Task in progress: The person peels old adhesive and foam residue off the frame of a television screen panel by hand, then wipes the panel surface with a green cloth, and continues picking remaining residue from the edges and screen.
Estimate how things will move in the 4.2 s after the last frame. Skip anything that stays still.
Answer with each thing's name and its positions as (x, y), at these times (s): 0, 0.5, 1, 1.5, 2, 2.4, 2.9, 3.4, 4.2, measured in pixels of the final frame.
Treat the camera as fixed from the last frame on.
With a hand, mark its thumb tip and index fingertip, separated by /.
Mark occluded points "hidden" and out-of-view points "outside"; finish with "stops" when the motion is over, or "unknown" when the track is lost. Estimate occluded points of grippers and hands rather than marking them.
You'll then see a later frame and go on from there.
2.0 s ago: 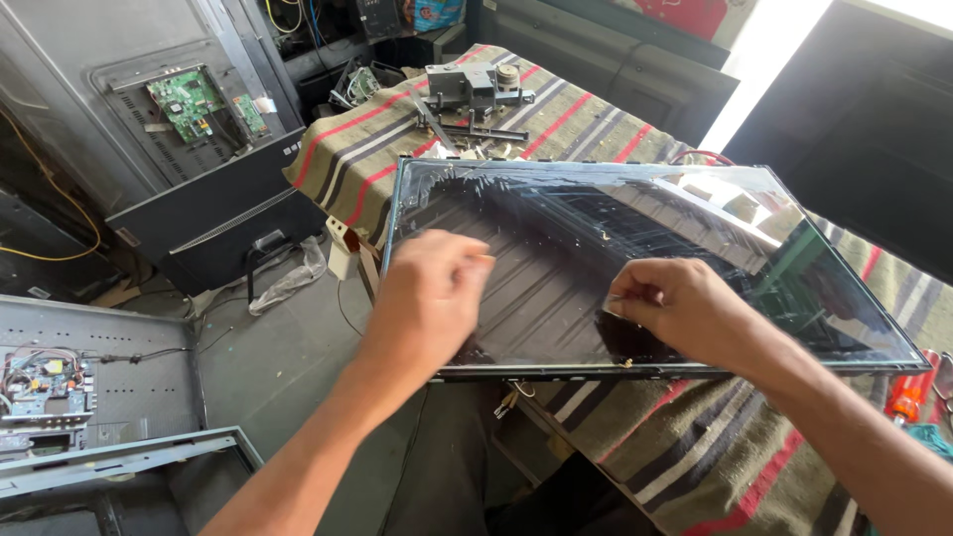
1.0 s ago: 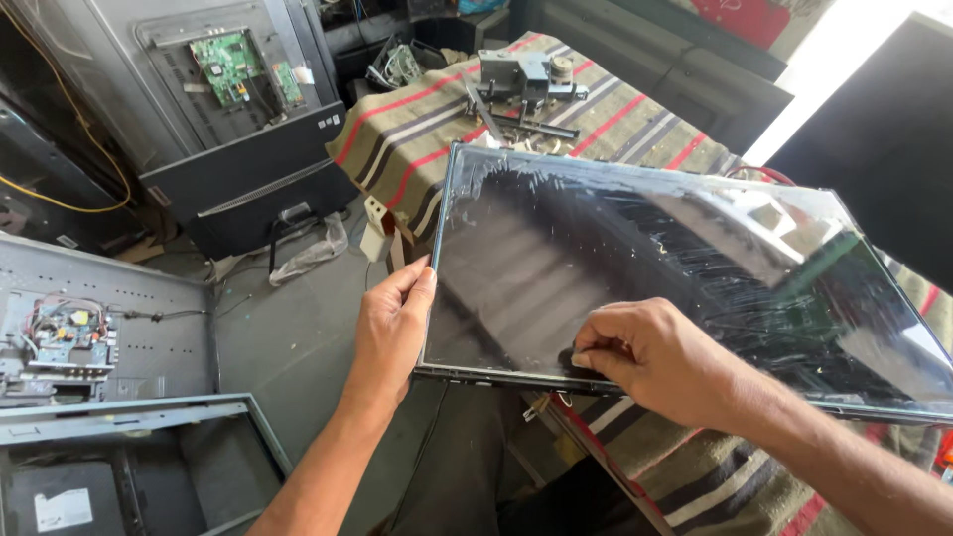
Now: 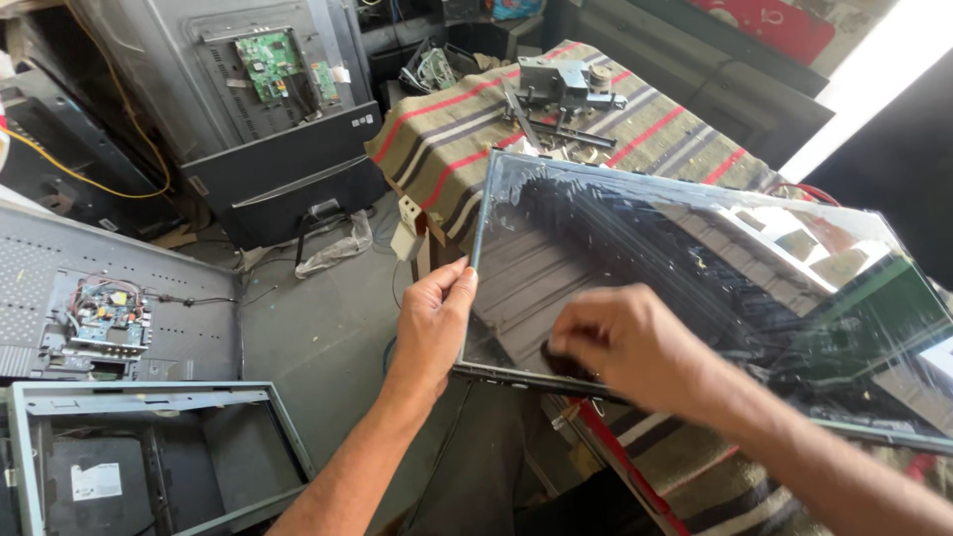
television screen panel: (697, 290) (699, 286) (697, 281) (693, 277) (695, 274) (702, 273) (707, 273) (711, 272) (697, 273)
small razor blade: hidden hidden (512, 327) (504, 295) (497, 267) (528, 271) (569, 277) (611, 283) hidden
left hand: (472, 270)/(483, 260) (473, 270)/(480, 258) (477, 268)/(486, 254) (477, 264)/(489, 251) (472, 261)/(489, 248) (476, 260)/(490, 249) (487, 259)/(492, 243) (484, 260)/(487, 241) (472, 254)/(479, 236)
right hand: (557, 355)/(559, 350) (538, 347)/(538, 343) (521, 335)/(521, 331) (492, 326)/(495, 321) (497, 264)/(502, 261) (513, 246)/(516, 241) (540, 267)/(542, 264) (610, 292)/(612, 287) (604, 344)/(603, 340)

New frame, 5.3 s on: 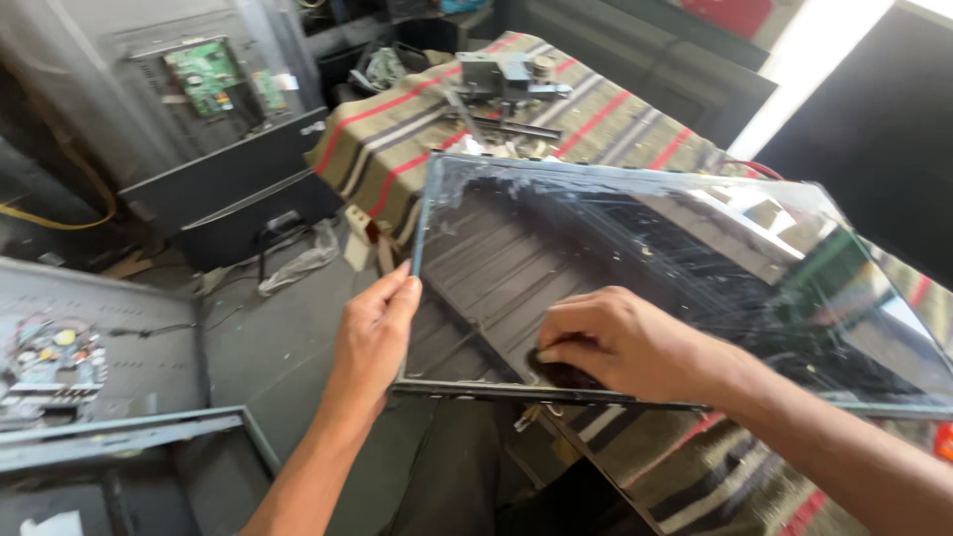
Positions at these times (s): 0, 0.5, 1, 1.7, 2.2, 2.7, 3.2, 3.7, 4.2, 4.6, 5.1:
television screen panel: (640, 275) (631, 275) (629, 272) (622, 277) (623, 277) (624, 276) (627, 254) (633, 259) stops
small razor blade: hidden (444, 360) (459, 378) (514, 384) (439, 371) (447, 361) (444, 317) (484, 335) (544, 349) (603, 362) (675, 381)
left hand: (414, 282)/(413, 263) (418, 280)/(420, 263) (413, 283)/(415, 263) (405, 285)/(409, 263) (405, 281)/(410, 265) (408, 276)/(418, 261) (415, 236)/(425, 225) (418, 238)/(429, 228) (412, 240)/(422, 226) (404, 242)/(413, 230) (397, 243)/(408, 230)
right hand: (548, 356)/(549, 351) (452, 363)/(449, 355) (466, 379)/(468, 375) (515, 387)/(516, 385) (447, 375)/(442, 373) (452, 361)/(448, 355) (452, 313)/(448, 308) (489, 333)/(485, 331) (552, 352)/(542, 345) (611, 370)/(596, 362) (670, 377)/(663, 373)

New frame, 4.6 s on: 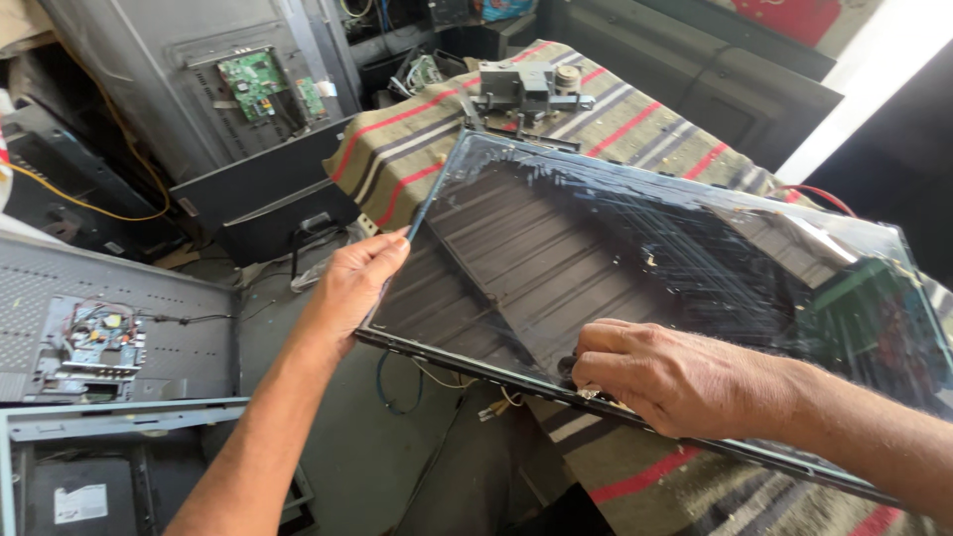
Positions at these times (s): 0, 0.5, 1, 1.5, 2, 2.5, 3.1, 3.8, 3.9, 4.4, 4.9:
television screen panel: (648, 283) (648, 283) (725, 299) stops
small razor blade: (588, 392) (671, 420) (723, 388) (728, 404) (840, 392) outside outside stops
left hand: (405, 247)/(418, 234) (397, 247)/(412, 235) (558, 297)/(573, 275) (711, 385)/(687, 373) (650, 332)/(659, 290) (745, 433)/(748, 402) outside outside outside outside (751, 521)/(810, 467)
right hand: (603, 399)/(587, 389) (669, 414)/(662, 408) (719, 389)/(710, 376) (727, 375)/(705, 366) (836, 386)/(820, 374) outside outside outside outside outside outside

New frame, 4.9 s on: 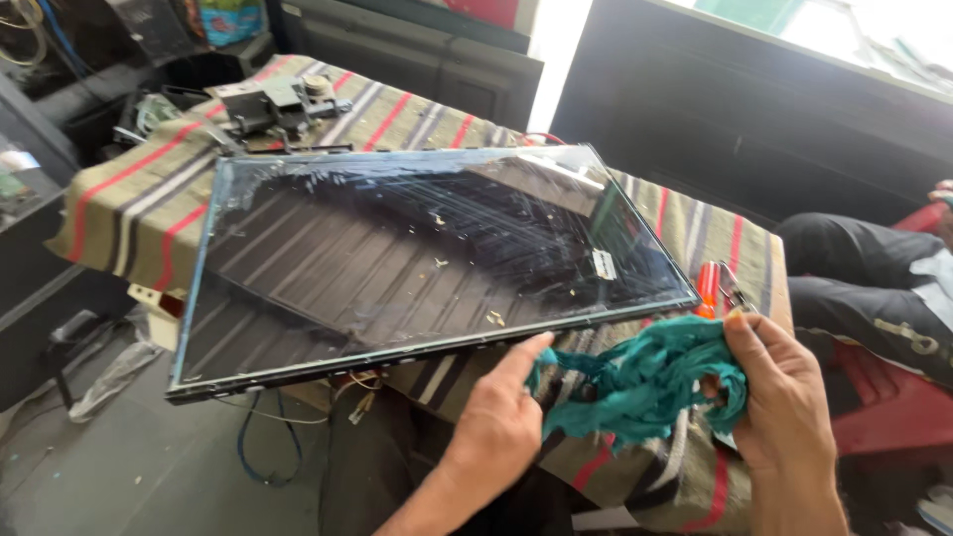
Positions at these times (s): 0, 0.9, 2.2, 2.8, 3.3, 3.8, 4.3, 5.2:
television screen panel: (417, 253) (417, 253) (417, 253) (417, 253) (417, 253) (417, 253) (458, 231) (449, 241)
small razor blade: (603, 264) (603, 264) (606, 264) (579, 234) (248, 128) hidden hidden hidden
green cloth: (655, 380) (665, 421) (689, 379) (645, 377) (624, 281) (593, 275) (630, 304) (651, 282)
left hand: (529, 390)/(546, 336) (658, 344)/(671, 351) (604, 273)/(598, 248) (569, 221)/(561, 219) (242, 110)/(236, 115) (196, 181)/(192, 191) (237, 210)/(240, 195) (220, 207)/(220, 195)
right hand: (739, 321)/(718, 328) (721, 362)/(695, 334) (729, 313)/(722, 308) (657, 308)/(674, 291) (631, 297)/(637, 286) (619, 294)/(625, 279) (562, 336)/(565, 303) (540, 337)/(540, 309)

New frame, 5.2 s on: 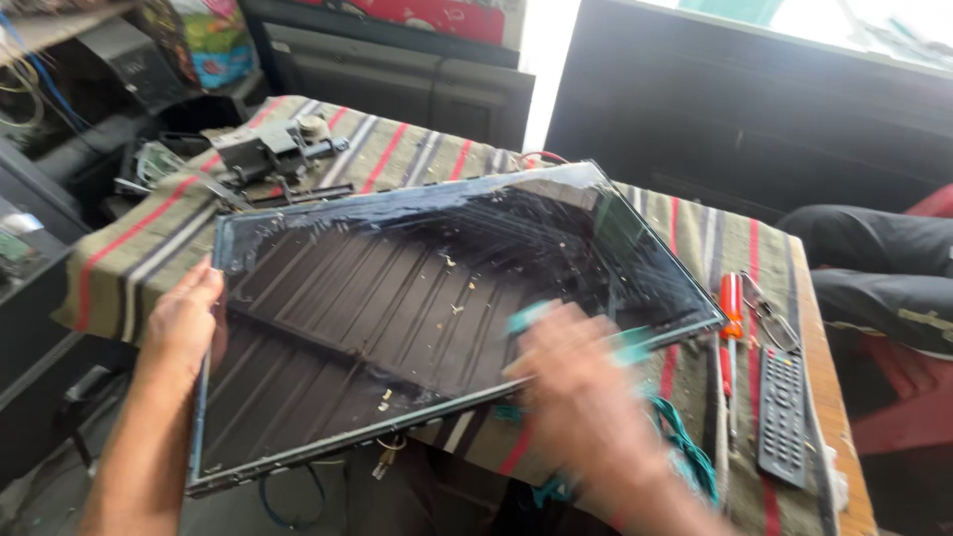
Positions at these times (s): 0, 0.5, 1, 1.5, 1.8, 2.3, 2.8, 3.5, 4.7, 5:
green cloth: (625, 365) (638, 319) (626, 304) (601, 275) (599, 267) (581, 255) (593, 279) (764, 308) (662, 266) (659, 314)
left hand: (213, 272)/(213, 258) (208, 271)/(215, 257) (206, 277)/(206, 265) (209, 280)/(206, 269) (212, 276)/(214, 261) (216, 276)/(214, 263) (213, 276)/(210, 262) (222, 263)/(224, 250) (339, 204)/(336, 207) (338, 206)/(338, 208)
right hand: (537, 384)/(534, 355) (552, 344)/(534, 333) (530, 338)/(515, 304) (489, 303)/(496, 263) (466, 310)/(461, 270) (573, 220)/(545, 183) (660, 436)/(672, 419) (774, 187)/(765, 164) (531, 241)/(525, 206) (511, 262)/(505, 237)

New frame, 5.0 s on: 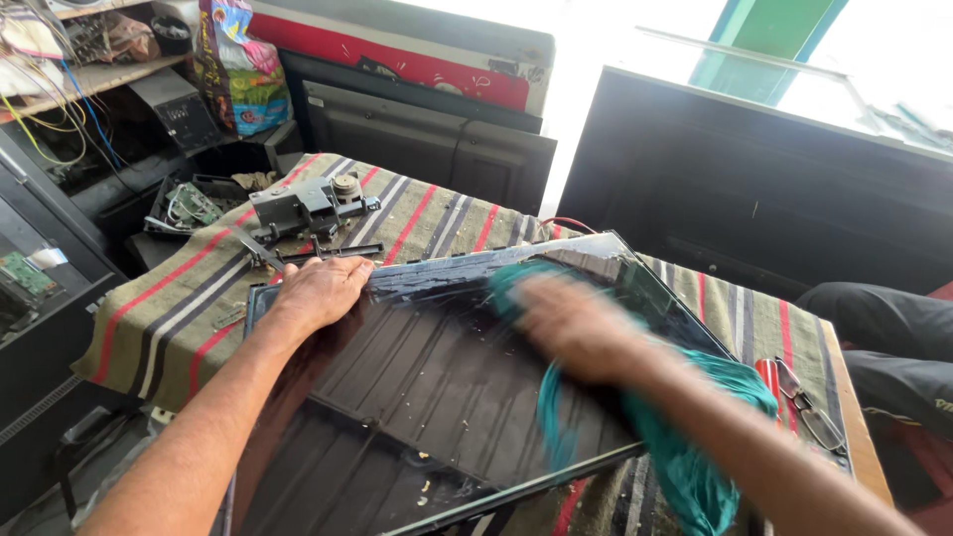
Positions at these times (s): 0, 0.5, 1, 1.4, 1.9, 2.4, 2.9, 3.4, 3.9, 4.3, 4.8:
television screen panel: (462, 380) (461, 382) (460, 381) (458, 386) (454, 386) (474, 385) (490, 381) (476, 388) (464, 387) (457, 388) (446, 385)
green cloth: (685, 395) (628, 360) (566, 402) (700, 379) (722, 407) (606, 429) (553, 394) (637, 439) (683, 417) (677, 485) (657, 495)
left hand: (368, 266)/(366, 266) (366, 266)/(364, 267) (366, 263)/(364, 265) (367, 266)/(365, 267) (362, 266)/(362, 266) (365, 265)/(364, 270) (370, 266)/(367, 274) (367, 267)/(363, 281) (359, 273)/(358, 283) (356, 271)/(357, 282) (351, 271)/(347, 274)
right hand: (535, 331)/(529, 304) (455, 345)/(455, 305) (427, 478)/(418, 411) (609, 422)/(589, 386) (673, 348)/(661, 316) (502, 342)/(501, 339) (403, 412)/(375, 374) (527, 328)/(533, 321) (606, 264)/(614, 244) (634, 362)/(619, 321) (534, 452)/(517, 404)

